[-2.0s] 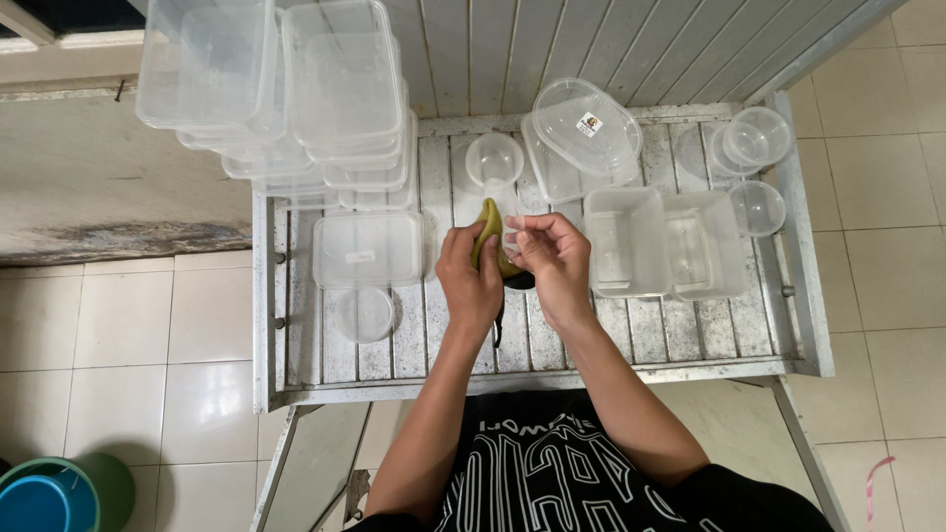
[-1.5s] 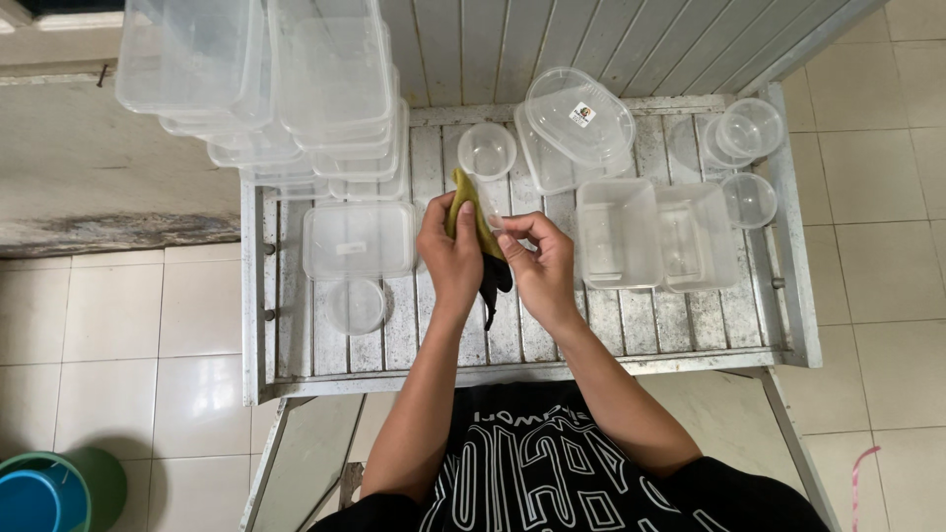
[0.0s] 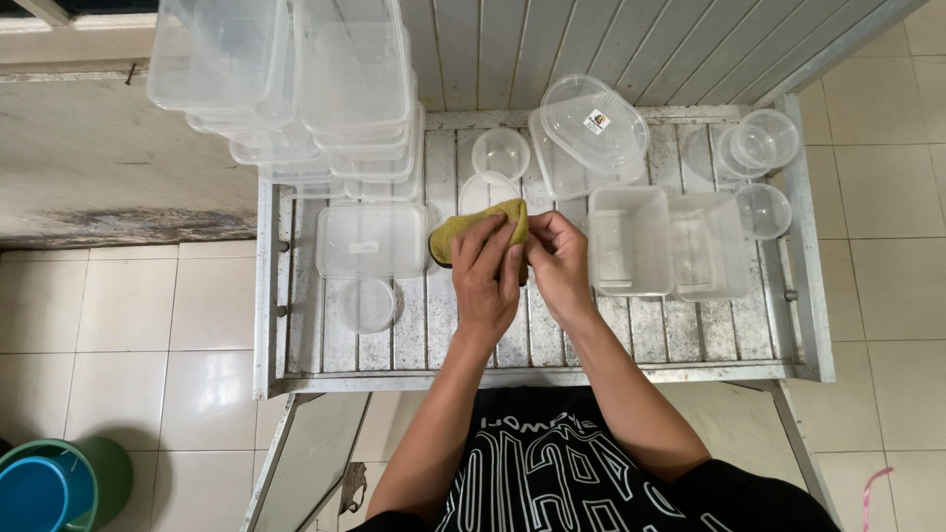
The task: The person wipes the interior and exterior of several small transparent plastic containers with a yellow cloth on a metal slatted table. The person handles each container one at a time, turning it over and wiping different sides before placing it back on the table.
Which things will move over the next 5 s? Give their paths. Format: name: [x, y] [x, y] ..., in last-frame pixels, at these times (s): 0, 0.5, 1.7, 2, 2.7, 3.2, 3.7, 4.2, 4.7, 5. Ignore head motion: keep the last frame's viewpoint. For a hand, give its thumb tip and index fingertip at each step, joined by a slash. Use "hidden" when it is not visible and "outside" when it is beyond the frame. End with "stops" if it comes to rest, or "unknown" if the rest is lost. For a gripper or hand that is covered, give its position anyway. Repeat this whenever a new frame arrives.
yellow cloth with black backing: [479, 231] [489, 225] [497, 233] [486, 234] [510, 229] [500, 234] [507, 230] [503, 231] [505, 237] [514, 249]
small round clear lid: [489, 202] [513, 218] [498, 211] [501, 229] [533, 227] [519, 220] [531, 226] [521, 216] [530, 229] [525, 222]
left hand: [516, 249]/[512, 227] [492, 219]/[485, 211] [520, 239]/[513, 231] [481, 206]/[475, 197] [518, 220]/[510, 196] [501, 222]/[495, 201] [512, 223]/[505, 199] [501, 223]/[498, 201] [515, 233]/[507, 211] [484, 223]/[474, 206]
right hand: [522, 231]/[517, 230] [533, 228]/[532, 224] [531, 229]/[519, 216] [523, 246]/[511, 234] [548, 223]/[543, 216] [534, 229]/[535, 211] [549, 222]/[545, 215] [538, 223]/[533, 208] [547, 228]/[543, 220] [554, 220]/[552, 218]

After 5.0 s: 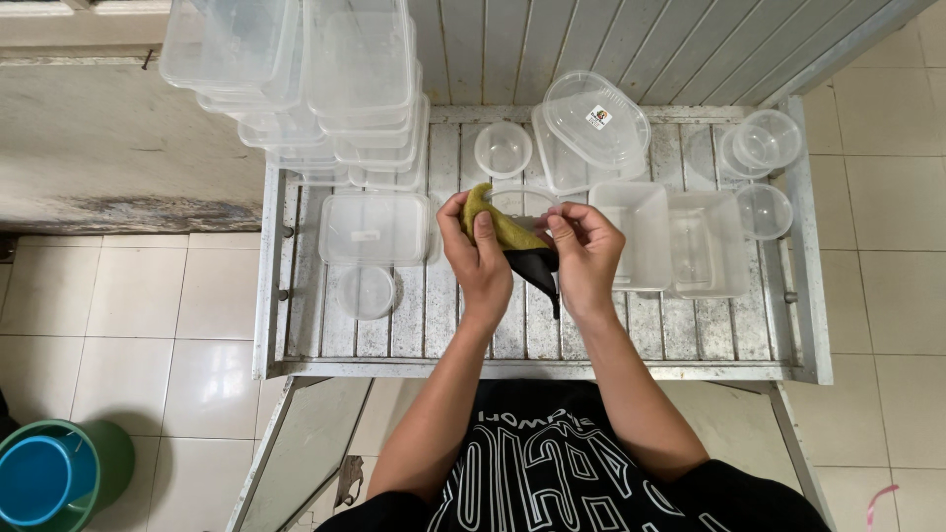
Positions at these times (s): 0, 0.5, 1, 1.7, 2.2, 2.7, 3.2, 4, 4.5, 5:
yellow cloth with black backing: [510, 239] [533, 226] [529, 277] [320, 349] [313, 347] [313, 344] [311, 345] [403, 284] [510, 278] [536, 275]
small round clear lid: [522, 214] [567, 222] [536, 249] [368, 302] [374, 293] stops
left hand: [482, 213]/[472, 196] [563, 235]/[564, 209] [506, 247]/[501, 234] [321, 313]/[306, 300] [320, 306]/[308, 293] [319, 305]/[301, 297] [322, 316]/[318, 294] [406, 294]/[395, 239] [505, 264]/[503, 249] [536, 244]/[539, 228]
right hand: [551, 213]/[549, 211] [588, 224]/[586, 218] [571, 250]/[568, 244] [376, 301]/[377, 289] [376, 300]/[380, 292] [371, 296]/[375, 289] [374, 296]/[371, 283] [394, 276]/[401, 273] [531, 259]/[529, 261] [550, 257]/[562, 231]

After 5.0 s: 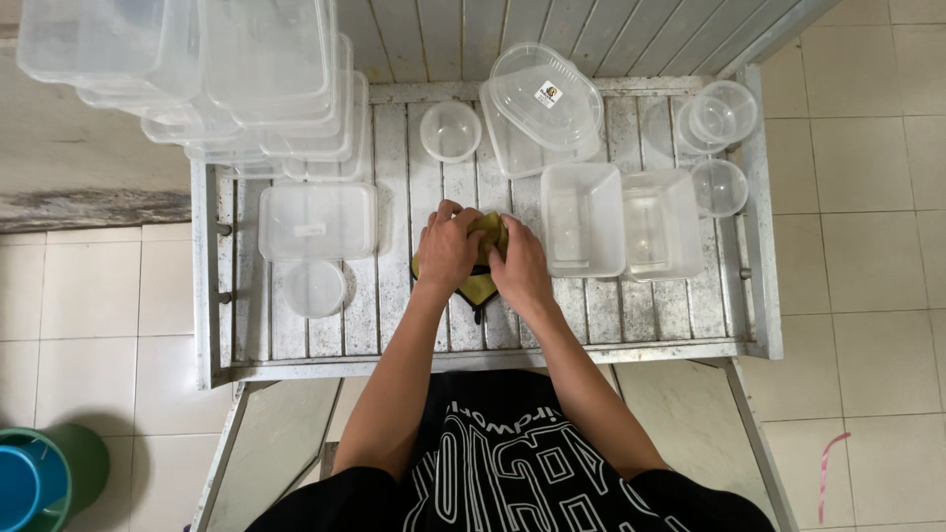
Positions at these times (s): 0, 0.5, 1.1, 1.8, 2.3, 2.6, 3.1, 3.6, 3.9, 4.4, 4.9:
yellow cloth with black backing: [477, 266] [457, 263] [427, 242] [425, 231] [426, 228] [422, 226] [429, 228] [423, 205] [420, 224] stops
small round clear cup: [473, 248] [480, 246] [464, 238] stops
left hand: [476, 234]/[478, 217] [446, 238]/[445, 224] [448, 231]/[444, 233] [479, 259]/[448, 224] [471, 260]/[467, 240] [476, 260]/[451, 227] [458, 260]/[468, 241] [420, 220]/[425, 200] [460, 253]/[455, 221] [461, 270]/[447, 251] [466, 256]/[455, 225]
right hand: [491, 247]/[502, 219] [489, 237]/[492, 233] [478, 234]/[480, 228] [482, 229]/[482, 223] [479, 226]/[479, 221] [478, 230]/[477, 215] [481, 233]/[477, 217] [472, 239]/[475, 224] stops

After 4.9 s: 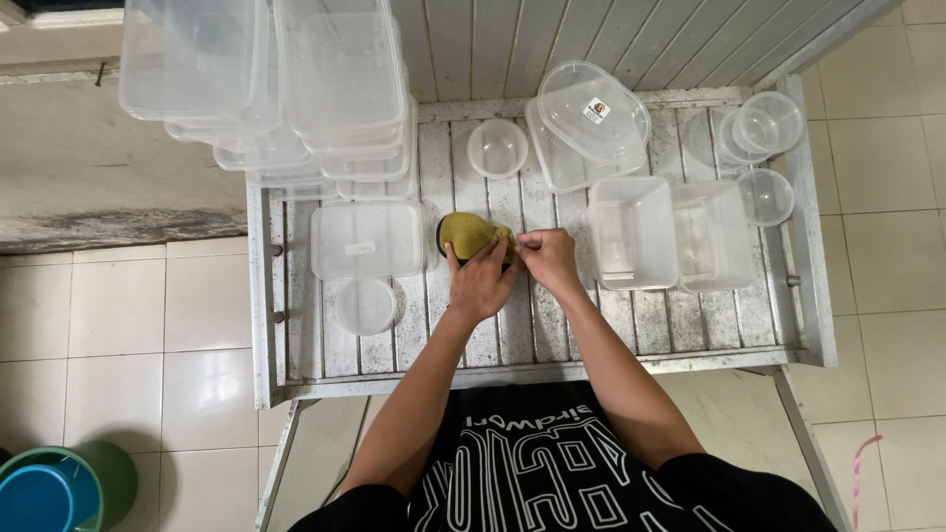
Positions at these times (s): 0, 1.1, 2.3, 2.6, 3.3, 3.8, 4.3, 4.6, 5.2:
yellow cloth with black backing: [471, 236] [477, 235] [471, 237] [472, 244] [469, 241] [458, 239] [444, 234] [488, 225] [496, 261]
left hand: [515, 268]/[501, 237] [518, 274]/[503, 236] [481, 282]/[497, 247] [490, 295]/[506, 241] [501, 292]/[502, 256] [493, 271]/[491, 246] [437, 228]/[427, 212] [503, 246]/[500, 224] [490, 223]/[490, 198]
right hand: [519, 248]/[519, 237] [522, 248]/[521, 235] [519, 250]/[516, 239] [517, 248]/[516, 239] [520, 250]/[517, 240] [512, 270]/[504, 253] [512, 255]/[515, 257] [517, 234]/[511, 225] [517, 245]/[503, 237]

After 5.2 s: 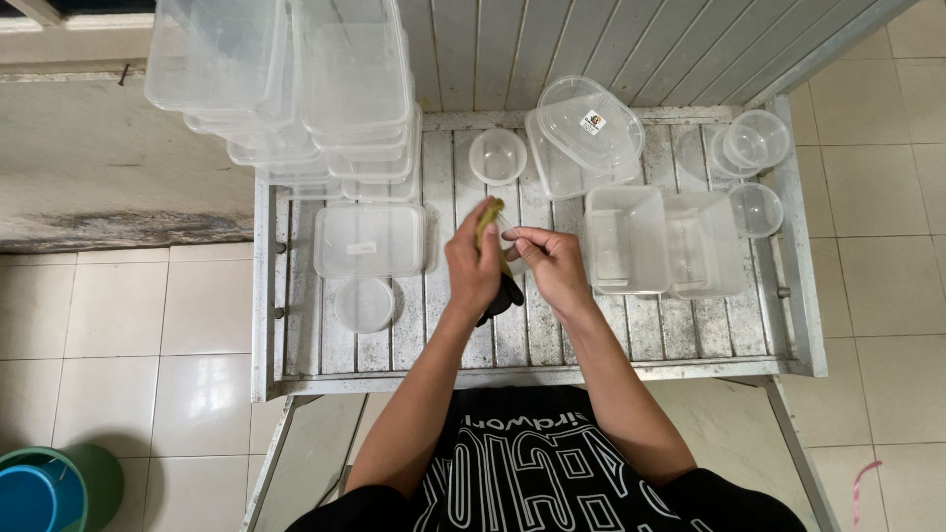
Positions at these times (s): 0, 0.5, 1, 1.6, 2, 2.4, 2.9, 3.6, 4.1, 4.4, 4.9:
yellow cloth with black backing: [497, 259] [481, 240] [491, 254] [465, 238] [484, 254] [483, 254] [489, 242] [482, 240] [467, 253] [458, 226] [464, 240]
small round clear cup: [508, 244] [502, 235] [500, 238] [501, 239] [502, 240] [503, 242] [508, 238] [503, 207] [483, 229] [491, 252] [504, 253]
left hand: [491, 221]/[492, 199] [486, 250]/[473, 216] [486, 212]/[500, 202] [508, 229]/[501, 206] [471, 214]/[485, 202] [475, 213]/[484, 213] [488, 215]/[492, 199] [498, 238]/[474, 196] [444, 216]/[450, 197] [461, 233]/[457, 214] [506, 262]/[500, 245]
right hand: [517, 243]/[504, 236] [518, 235]/[512, 220] [511, 248]/[499, 240] [519, 236]/[511, 236] [524, 234]/[514, 233] [526, 233]/[516, 226] [522, 234]/[515, 234] [519, 225]/[509, 225] [512, 253]/[507, 250] [518, 268]/[502, 267] [505, 267]/[509, 231]

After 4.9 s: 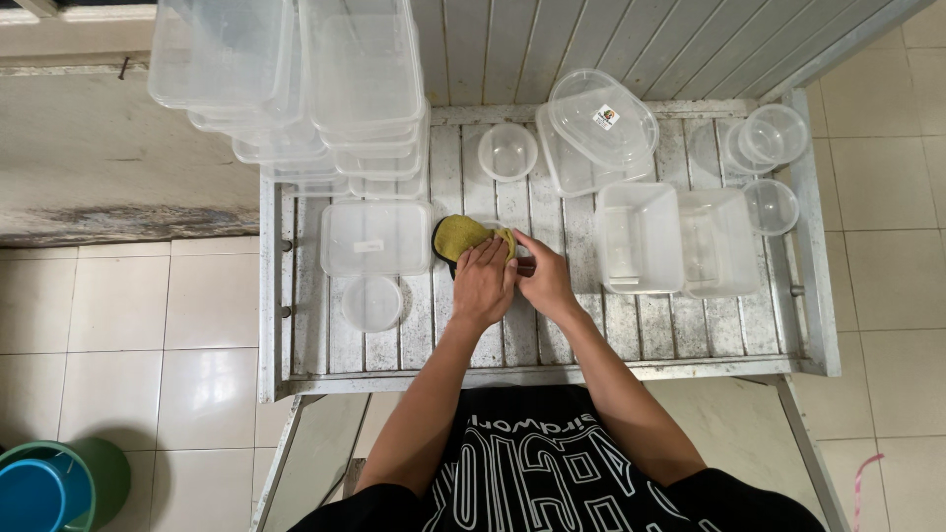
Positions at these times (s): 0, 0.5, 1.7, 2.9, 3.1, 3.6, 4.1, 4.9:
yellow cloth with black backing: [467, 239] [473, 236] [458, 237] [473, 176] [476, 180] [468, 213] [454, 235] [454, 235]
small round clear cup: [507, 251] [505, 248] [506, 241] [510, 157] stops
left hand: [511, 262]/[504, 244] [499, 245]/[495, 253] [426, 223]/[449, 232] [457, 162]/[465, 160] [472, 176]/[475, 166] [484, 224]/[481, 202] [286, 167]/[271, 150] [217, 138]/[170, 110]
right hand: [509, 266]/[513, 229] [511, 279]/[512, 222] [530, 251]/[527, 214] [527, 159]/[544, 133] [510, 179]/[514, 172] [507, 197]/[511, 178] [316, 131]/[300, 97] [252, 133]/[237, 83]

